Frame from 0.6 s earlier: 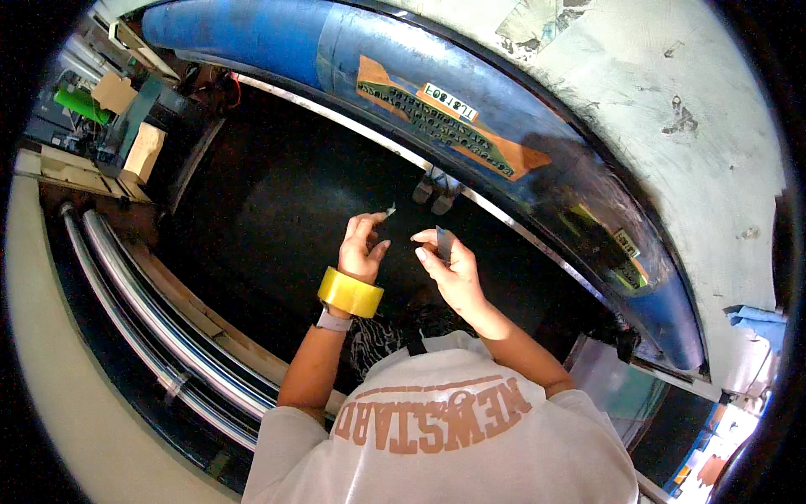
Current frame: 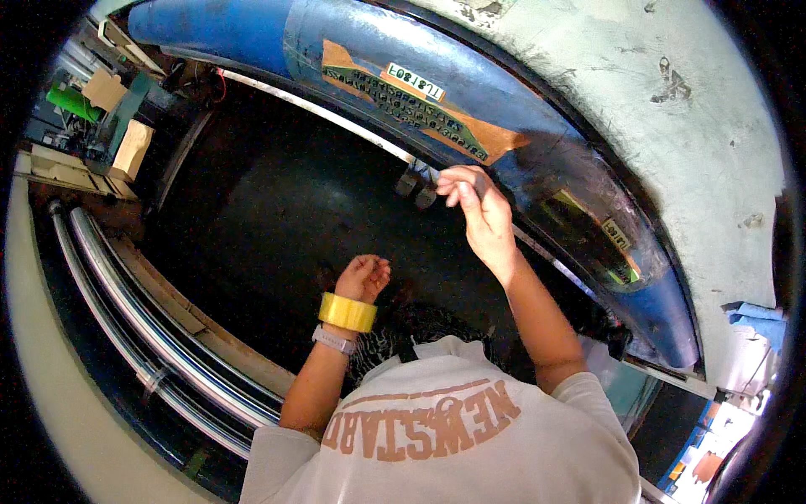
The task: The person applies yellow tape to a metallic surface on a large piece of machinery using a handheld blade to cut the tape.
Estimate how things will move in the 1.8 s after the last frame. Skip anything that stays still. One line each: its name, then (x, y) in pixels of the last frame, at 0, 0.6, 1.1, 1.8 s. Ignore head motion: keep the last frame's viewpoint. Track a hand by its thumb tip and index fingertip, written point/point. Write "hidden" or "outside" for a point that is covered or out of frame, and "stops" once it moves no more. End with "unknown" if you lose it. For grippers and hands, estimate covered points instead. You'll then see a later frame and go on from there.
yellow tape roll: (346, 312) (338, 321) (342, 310) (353, 241)
left hand: (370, 258)/(375, 258) (362, 294)/(363, 293) (371, 274)/(372, 274) (408, 223)/(406, 214)
right hand: (456, 184)/(442, 178) (406, 153)/(404, 146) (377, 180)/(373, 169) (357, 199)/(351, 195)

